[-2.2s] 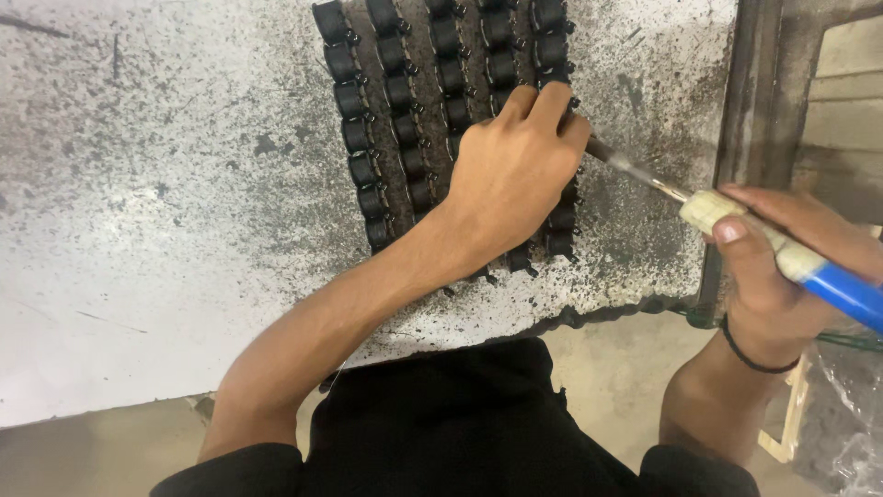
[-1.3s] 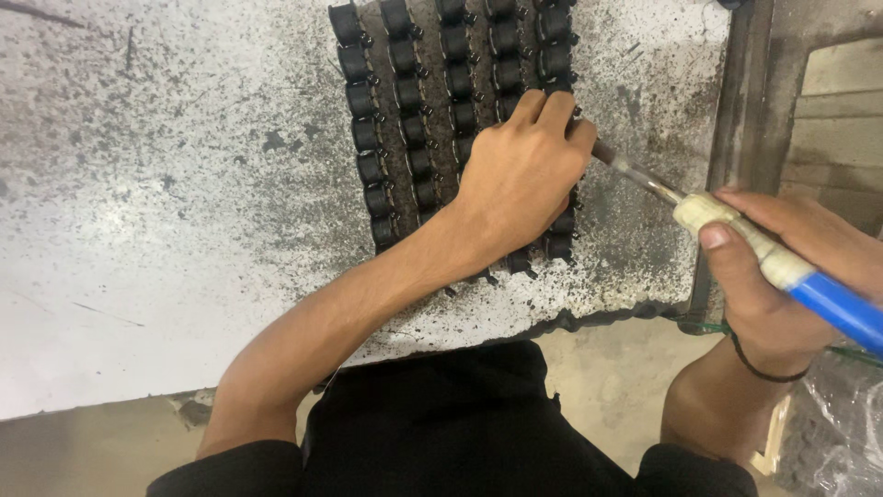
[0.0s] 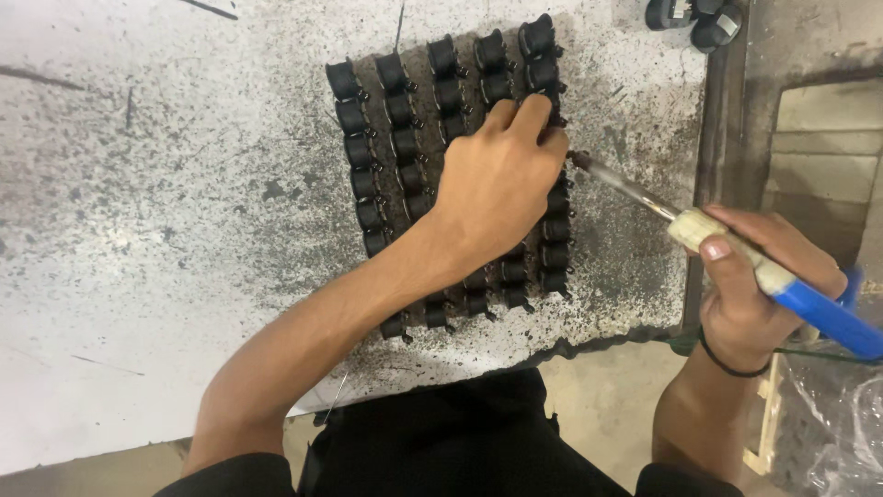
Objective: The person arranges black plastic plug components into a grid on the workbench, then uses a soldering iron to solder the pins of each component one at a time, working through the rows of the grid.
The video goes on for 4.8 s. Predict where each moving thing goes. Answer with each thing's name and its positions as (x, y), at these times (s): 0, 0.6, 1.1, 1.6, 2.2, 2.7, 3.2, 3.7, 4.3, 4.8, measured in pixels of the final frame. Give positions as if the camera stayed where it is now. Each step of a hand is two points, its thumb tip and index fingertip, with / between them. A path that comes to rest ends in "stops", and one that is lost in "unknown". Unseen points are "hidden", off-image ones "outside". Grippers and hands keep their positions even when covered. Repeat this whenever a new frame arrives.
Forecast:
soldering iron with blue and cream handle: (728, 248) (727, 232) (732, 214) (724, 206) (740, 174) (728, 159) (750, 130) (736, 113) (728, 110) (729, 98)
thin silver solder wire: (345, 376) (402, 336) (346, 375) (362, 365) (356, 355) (387, 320) (353, 354) (376, 315) (378, 310) (405, 281)
left hand: (531, 158)/(544, 146) (539, 173)/(560, 144) (526, 132)/(534, 121) (540, 143)/(553, 128) (530, 94)/(541, 75) (541, 105)/(553, 91) (548, 3)/outside (528, 59)/(539, 40) (530, 63)/(538, 48) (529, 51)/(549, 13)
right hand: (719, 239)/(759, 231) (708, 234)/(726, 209) (729, 204)/(744, 187) (701, 199)/(723, 174) (739, 168)/(748, 152) (706, 152)/(725, 129) (756, 120)/(753, 107) (722, 98)/(737, 79) (707, 100)/(725, 80) (715, 93)/(735, 68)

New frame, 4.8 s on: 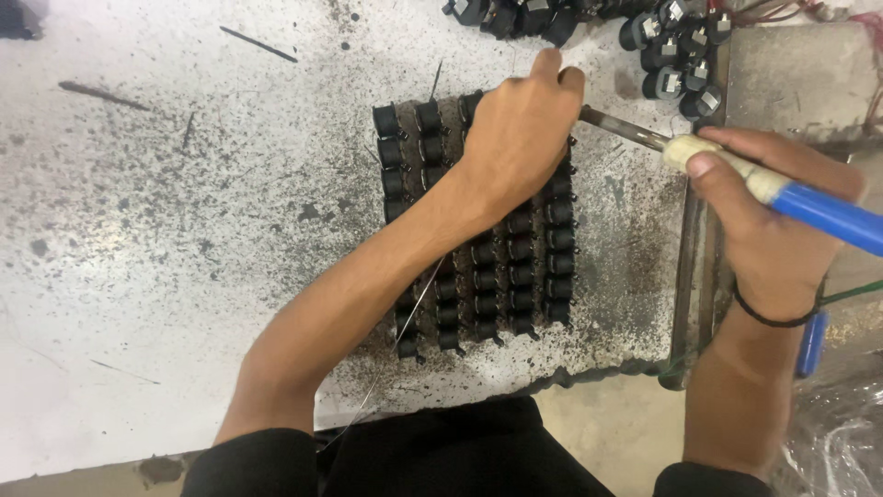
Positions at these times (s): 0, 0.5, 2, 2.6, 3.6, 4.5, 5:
soldering iron with blue and cream handle: (715, 164) (685, 222) (676, 172) (676, 166) (666, 213) (665, 252) (657, 244)
thin silver solder wire: (415, 306) (342, 350) (348, 389) (395, 308) (355, 387) (359, 375) (356, 395)
left hand: (542, 109)/(561, 79) (466, 92)/(488, 65) (507, 126)/(513, 116) (507, 129)/(518, 104) (507, 163)/(519, 151) (502, 189)/(513, 174) (509, 190)/(525, 168)
right hand: (703, 160)/(719, 140) (712, 239)/(697, 208) (675, 163)/(684, 144) (683, 161)/(690, 144) (668, 208)/(677, 186) (677, 253)/(678, 236) (657, 238)/(671, 215)

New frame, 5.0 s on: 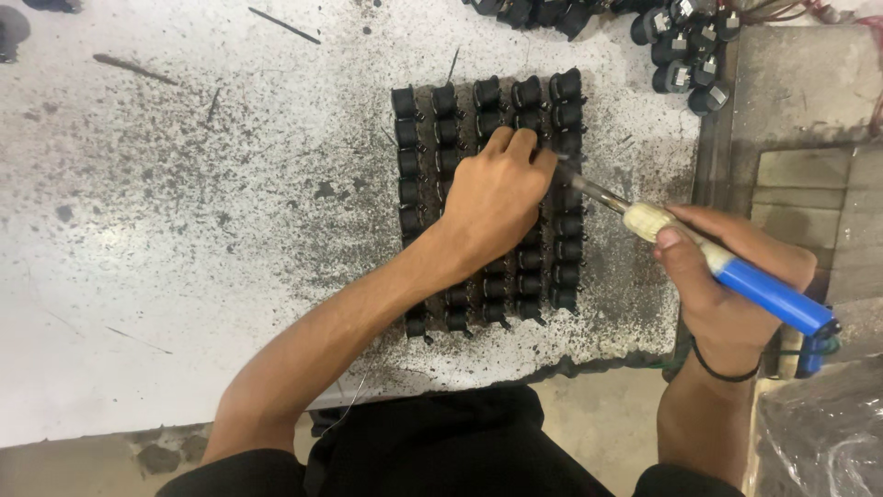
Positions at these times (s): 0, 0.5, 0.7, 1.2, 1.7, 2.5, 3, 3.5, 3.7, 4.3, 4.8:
soldering iron with blue and cream handle: (666, 232) (668, 274) (661, 275) (672, 275) (674, 274) (656, 268) (664, 310) (655, 303) (647, 303) (656, 332) (647, 332)
thin silver solder wire: (363, 378) (355, 377) (357, 381) (363, 377) (364, 372) (364, 382) (345, 416) hidden hidden hidden hidden
left hand: (520, 181)/(536, 160) (504, 208)/(519, 187) (508, 206)/(519, 194) (518, 202)/(525, 191) (512, 199)/(523, 189) (521, 210)/(538, 189) (507, 235)/(520, 214) (516, 245)/(529, 230) (521, 239)/(534, 218) (507, 262)/(522, 242) (517, 266)/(530, 248)
right hand: (666, 226)/(680, 204) (683, 276)/(680, 262) (673, 274)/(674, 259) (687, 281)/(691, 255) (687, 275)/(692, 254) (653, 264)/(674, 241) (680, 313)/(681, 293) (658, 302)/(674, 283) (655, 302)/(672, 281) (674, 342)/(669, 320) (650, 330)/(667, 309)

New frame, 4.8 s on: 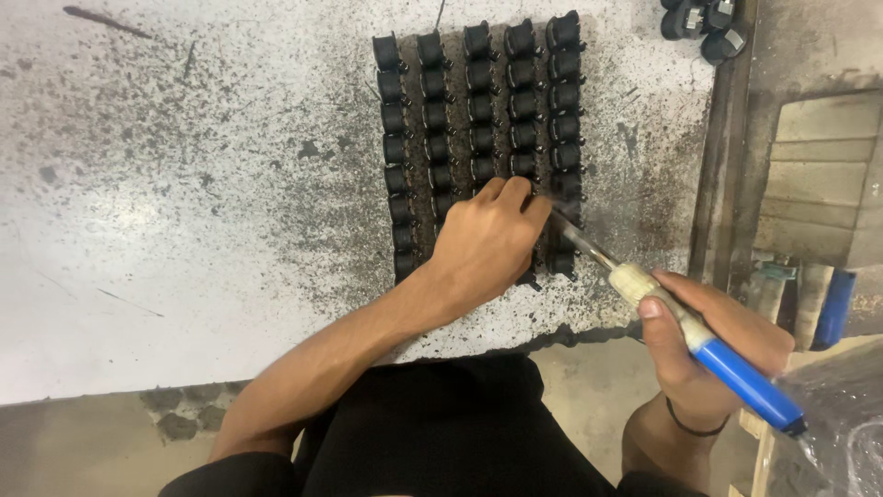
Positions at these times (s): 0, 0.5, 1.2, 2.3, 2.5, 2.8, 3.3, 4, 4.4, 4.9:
soldering iron with blue and cream handle: (650, 297) (663, 322) (660, 319) (658, 352) (655, 354) (649, 356) (648, 354) (650, 386) (642, 385) (676, 366)
left hand: (515, 232)/(529, 213) (508, 241)/(523, 222) (508, 251)/(522, 235) (503, 279)/(519, 257) (507, 281)/(522, 262) (512, 277)/(524, 265) (515, 266)/(521, 256) (502, 307)/(518, 286) (510, 308)/(524, 290) (513, 296)/(517, 269)
right hand: (653, 295)/(672, 273) (682, 329)/(678, 309) (670, 322)/(676, 302) (673, 361)/(672, 338) (669, 363)/(671, 339) (654, 357)/(667, 335) (657, 356)/(673, 331) (663, 392)/(671, 373) (646, 387)/(665, 363) (693, 381)/(696, 365)

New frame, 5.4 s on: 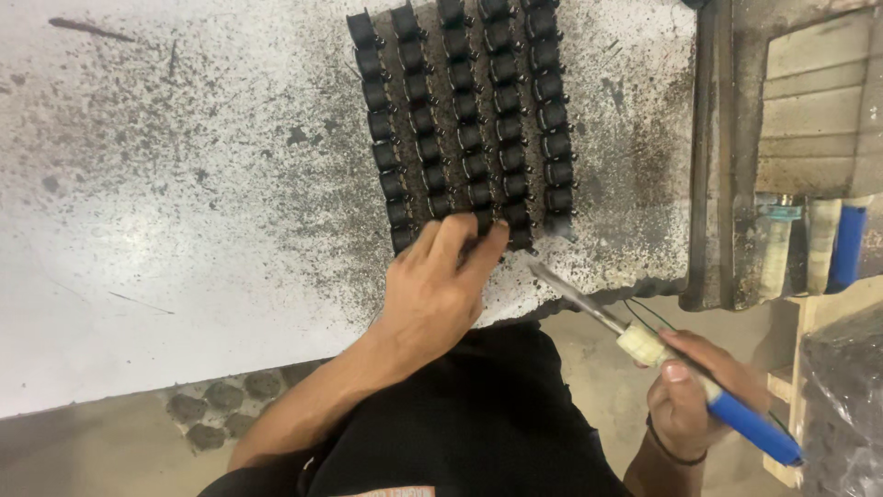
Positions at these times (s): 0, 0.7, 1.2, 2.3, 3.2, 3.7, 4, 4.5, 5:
soldering iron with blue and cream handle: (654, 353) (627, 355) (611, 356) (608, 329) (636, 291) (608, 291) (600, 283) (641, 254) (609, 246)
left hand: (467, 269)/(498, 228) (482, 290)/(489, 264) (488, 283)/(499, 258) (494, 264)/(498, 244) (484, 238)/(487, 215) (489, 238)/(493, 215) (485, 232)/(494, 207) (464, 205)/(475, 169) (482, 209)/(492, 185)
right hand: (679, 361)/(684, 341) (637, 358)/(651, 336) (621, 357)/(637, 332) (614, 326)/(632, 305) (656, 291)/(665, 276) (611, 287)/(632, 266) (608, 284)/(626, 260) (664, 257)/(679, 241) (614, 238)/(632, 222)

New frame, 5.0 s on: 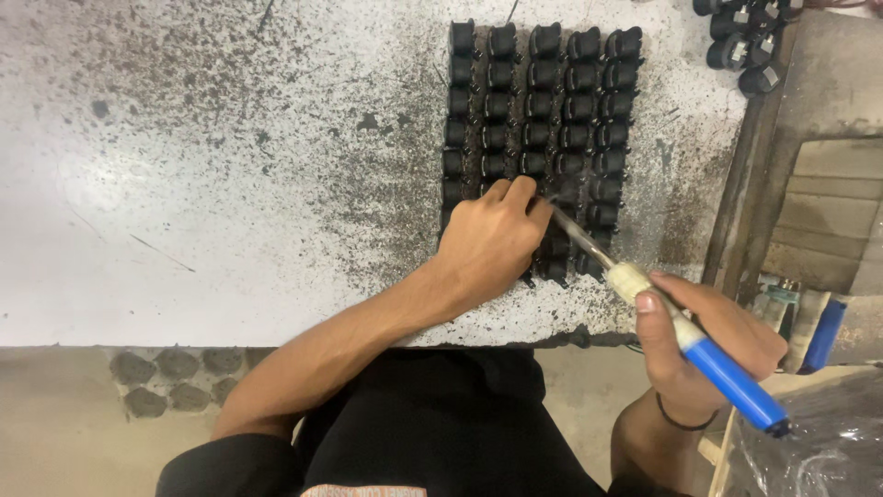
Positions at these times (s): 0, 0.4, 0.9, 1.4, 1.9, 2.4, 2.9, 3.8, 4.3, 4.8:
soldering iron with blue and cream handle: (642, 294) (658, 290) (663, 269) (644, 256) (670, 236) (661, 228) (669, 219) (670, 193) (668, 186) (670, 179)
left hand: (516, 232)/(532, 212) (516, 230)/(534, 205) (516, 204)/(529, 184) (524, 200)/(540, 178) (529, 149)/(546, 120) (524, 173)/(537, 156) (527, 170)/(541, 142) (524, 139)/(537, 120) (530, 141)/(543, 123) (535, 132)/(548, 107)
right hand: (650, 288)/(666, 277) (670, 283)/(679, 272) (685, 275)/(686, 264) (651, 249)/(668, 238) (696, 242)/(689, 231) (676, 222)/(680, 216) (679, 215)/(686, 205) (684, 187)/(689, 178) (676, 181)/(688, 169) (682, 176)/(692, 165)

